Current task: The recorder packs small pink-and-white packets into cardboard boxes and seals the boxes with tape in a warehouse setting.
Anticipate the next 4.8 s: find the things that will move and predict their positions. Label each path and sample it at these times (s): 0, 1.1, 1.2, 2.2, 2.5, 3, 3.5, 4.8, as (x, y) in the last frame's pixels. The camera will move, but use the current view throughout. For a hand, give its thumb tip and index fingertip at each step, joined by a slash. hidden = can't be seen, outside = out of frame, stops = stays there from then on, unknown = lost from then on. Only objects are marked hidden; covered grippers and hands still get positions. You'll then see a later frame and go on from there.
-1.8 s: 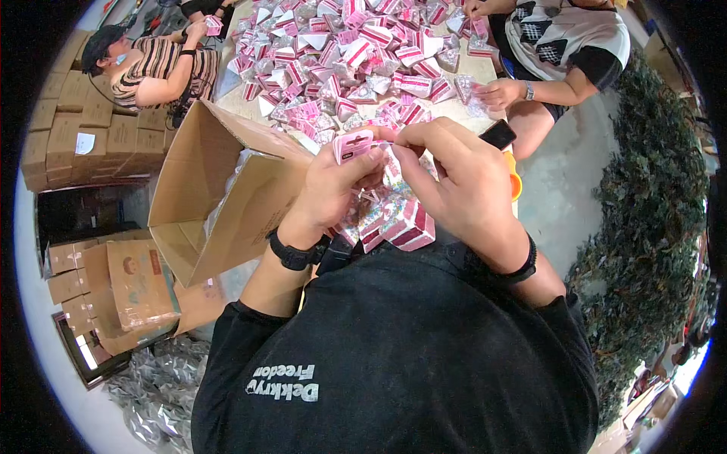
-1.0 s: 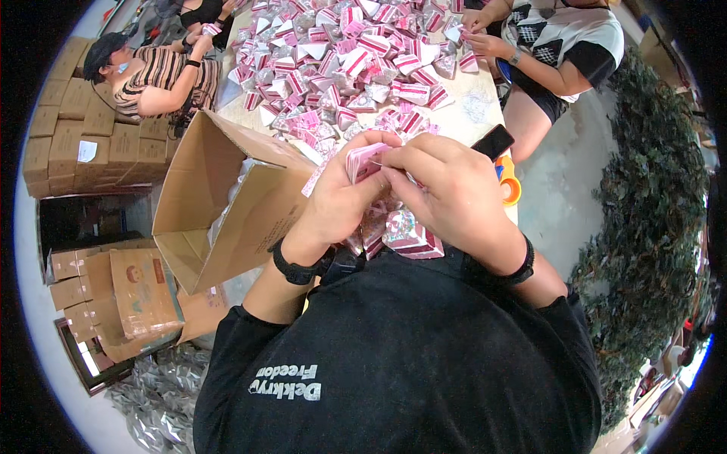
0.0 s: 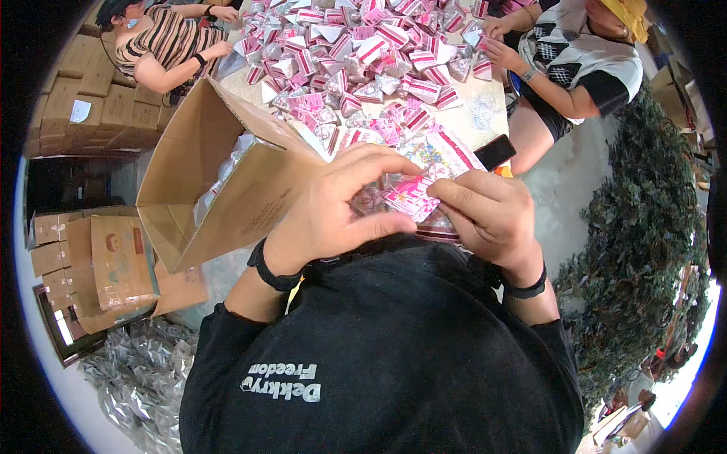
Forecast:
bunch of pink-and-white packets: (411, 191) (410, 199) (410, 199) (404, 201) (409, 202) (417, 203) stops
left hand: (411, 236)/(412, 170) (394, 185)/(391, 189) (395, 186)/(392, 189) (409, 176)/(410, 176) (408, 173)/(409, 177) (428, 180)/(427, 184) (431, 186)/(426, 189) (425, 181)/(422, 182)
right hand: (446, 205)/(437, 190) (430, 200)/(423, 192) (430, 200)/(422, 192) (406, 182)/(407, 180) (418, 180)/(416, 179) (453, 178)/(446, 155) (436, 185)/(434, 165) (434, 182)/(428, 164)

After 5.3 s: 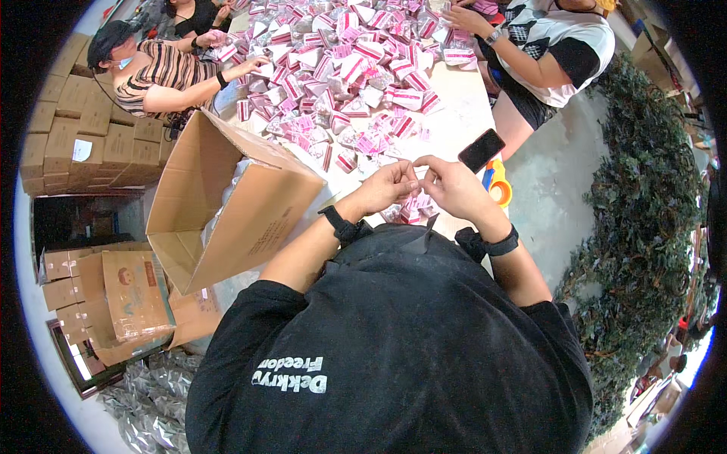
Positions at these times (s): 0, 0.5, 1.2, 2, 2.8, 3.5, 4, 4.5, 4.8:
left hand: (418, 184)/(415, 186) (416, 179)/(411, 180) (416, 176)/(412, 179) (413, 170)/(411, 171) (408, 176)/(413, 172) (402, 185)/(410, 188) (415, 191)/(408, 206) (405, 187)/(406, 205) (410, 184)/(404, 198)
right hand: (426, 182)/(418, 165) (436, 174)/(431, 162) (423, 180)/(426, 176) (416, 180)/(410, 176) (411, 167)/(409, 171) (408, 196)/(399, 189) (410, 183)/(410, 184) (412, 202)/(408, 190) (409, 196)/(410, 194)

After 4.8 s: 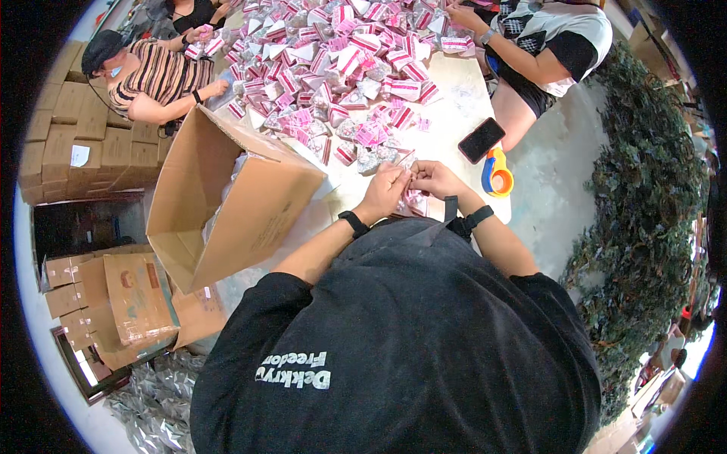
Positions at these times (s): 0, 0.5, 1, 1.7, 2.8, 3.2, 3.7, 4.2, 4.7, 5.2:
bunch of pink-and-white packets: (411, 199) (405, 196) (402, 188) (408, 189) (405, 198) (405, 194) (409, 187) (409, 177) (212, 202) (119, 195)
left hand: (410, 173)/(404, 187) (406, 171)/(398, 184) (385, 157)/(387, 181) (400, 160)/(407, 179) (408, 183)/(403, 183) (403, 179)/(404, 183) (398, 170)/(393, 167) (404, 175)/(401, 175) (201, 147)/(200, 163) (49, 206)/(58, 226)
right hand: (410, 186)/(410, 183) (411, 183)/(414, 181) (399, 179)/(404, 182) (405, 156)/(401, 165) (417, 176)/(420, 177) (416, 176)/(417, 178) (426, 152)/(425, 154) (443, 134)/(445, 134) (476, 127)/(471, 127) (469, 160)/(474, 150)

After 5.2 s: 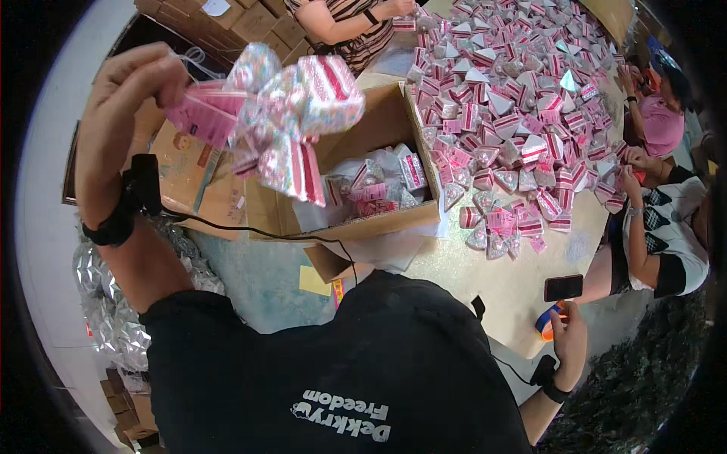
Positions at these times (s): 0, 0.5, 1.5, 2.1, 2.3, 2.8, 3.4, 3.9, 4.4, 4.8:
bunch of pink-and-white packets: (278, 119) (335, 209) (327, 201) (327, 201) (327, 201) (327, 201) (327, 201) hidden hidden hidden
bunch of pink-and-white packets: (503, 225) (503, 225) (489, 191) (374, 187) (388, 184) (388, 184) (388, 184) hidden hidden hidden
bunch of pink-and-white packets: (452, 166) (452, 166) (452, 166) (452, 166) (454, 165) (457, 163) (397, 77) (287, 162) (324, 150) (324, 150)
left hand: (164, 54)/(162, 91) (304, 196)/(301, 193) (236, 182)/(235, 171) (258, 192)/(252, 172) (258, 194)/(251, 174) (264, 187)/(260, 166) (279, 178)/(275, 159) (270, 183)/(272, 157) (331, 206)/(315, 160) (320, 208)/(334, 176)
right hand: (556, 313)/(563, 306) (530, 297)/(536, 290) (513, 173)/(528, 155) (393, 175)/(398, 163) (437, 117)/(438, 117) (448, 169)/(451, 169) (428, 44)/(441, 16) (306, 170)/(302, 140) (366, 207)/(399, 188) (378, 172)/(403, 178)

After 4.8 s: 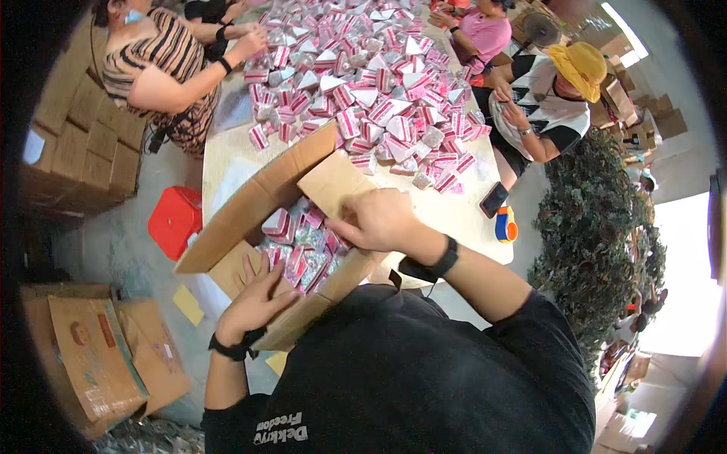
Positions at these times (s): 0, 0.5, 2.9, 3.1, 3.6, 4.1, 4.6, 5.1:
brown cardboard box: (290, 238) (286, 234) (303, 246) (300, 252) (312, 251) (312, 247) (308, 256) (297, 256)
left hand: (295, 301)/(272, 262) (301, 310)/(249, 276) (306, 293)/(263, 255) (270, 284)/(239, 251) (296, 284)/(242, 251) (304, 285)/(246, 247) (251, 285)/(231, 258) (221, 291)/(204, 278)
right hand: (336, 226)/(357, 216) (333, 194)/(342, 169) (356, 242)/(385, 183) (362, 249)/(388, 187) (367, 247)/(384, 187) (363, 245)/(378, 184) (369, 253)/(379, 199) (455, 246)/(459, 236)

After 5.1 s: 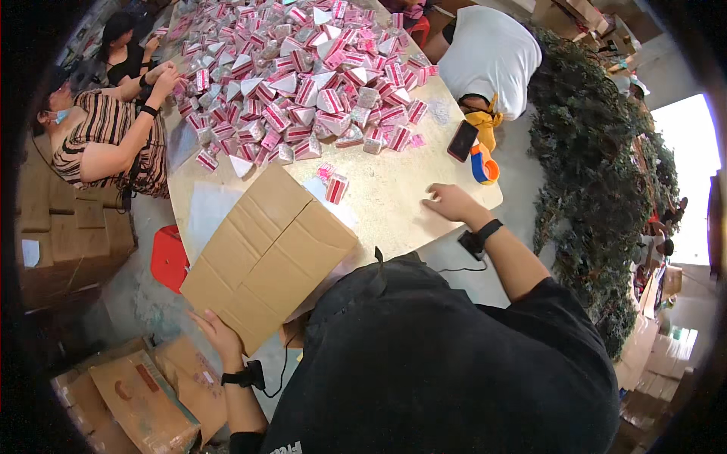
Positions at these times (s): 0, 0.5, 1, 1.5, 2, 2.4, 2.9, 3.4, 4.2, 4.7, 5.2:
brown cardboard box: (267, 259) (260, 263) (290, 262) (268, 254) (258, 265) (258, 265) (278, 242) (270, 251) (271, 247) (274, 245) (276, 244)
blue and orange tape dispenser: (484, 165) (480, 168) (433, 129) (244, 259) (244, 272) (233, 281) (220, 293) (242, 274) (420, 169) (411, 170) hidden
left hand: (206, 311)/(193, 303) (199, 320)/(201, 309) (211, 297)/(208, 285) (207, 276)/(208, 265) (225, 259)/(242, 258) (206, 272)/(215, 270) (223, 273)/(225, 267) (222, 275)/(229, 265) (215, 274)/(229, 280) (214, 273)/(228, 281) (235, 272)/(195, 258)
right hand: (425, 205)/(431, 192) (467, 179)/(476, 181) (451, 130)/(441, 130) (262, 238)/(271, 236) (265, 262)/(278, 245) (257, 276)/(284, 242) (234, 283)/(259, 254) (256, 267)/(295, 236) (416, 175)/(447, 157) (411, 176)/(436, 158) (370, 209)/(375, 198)

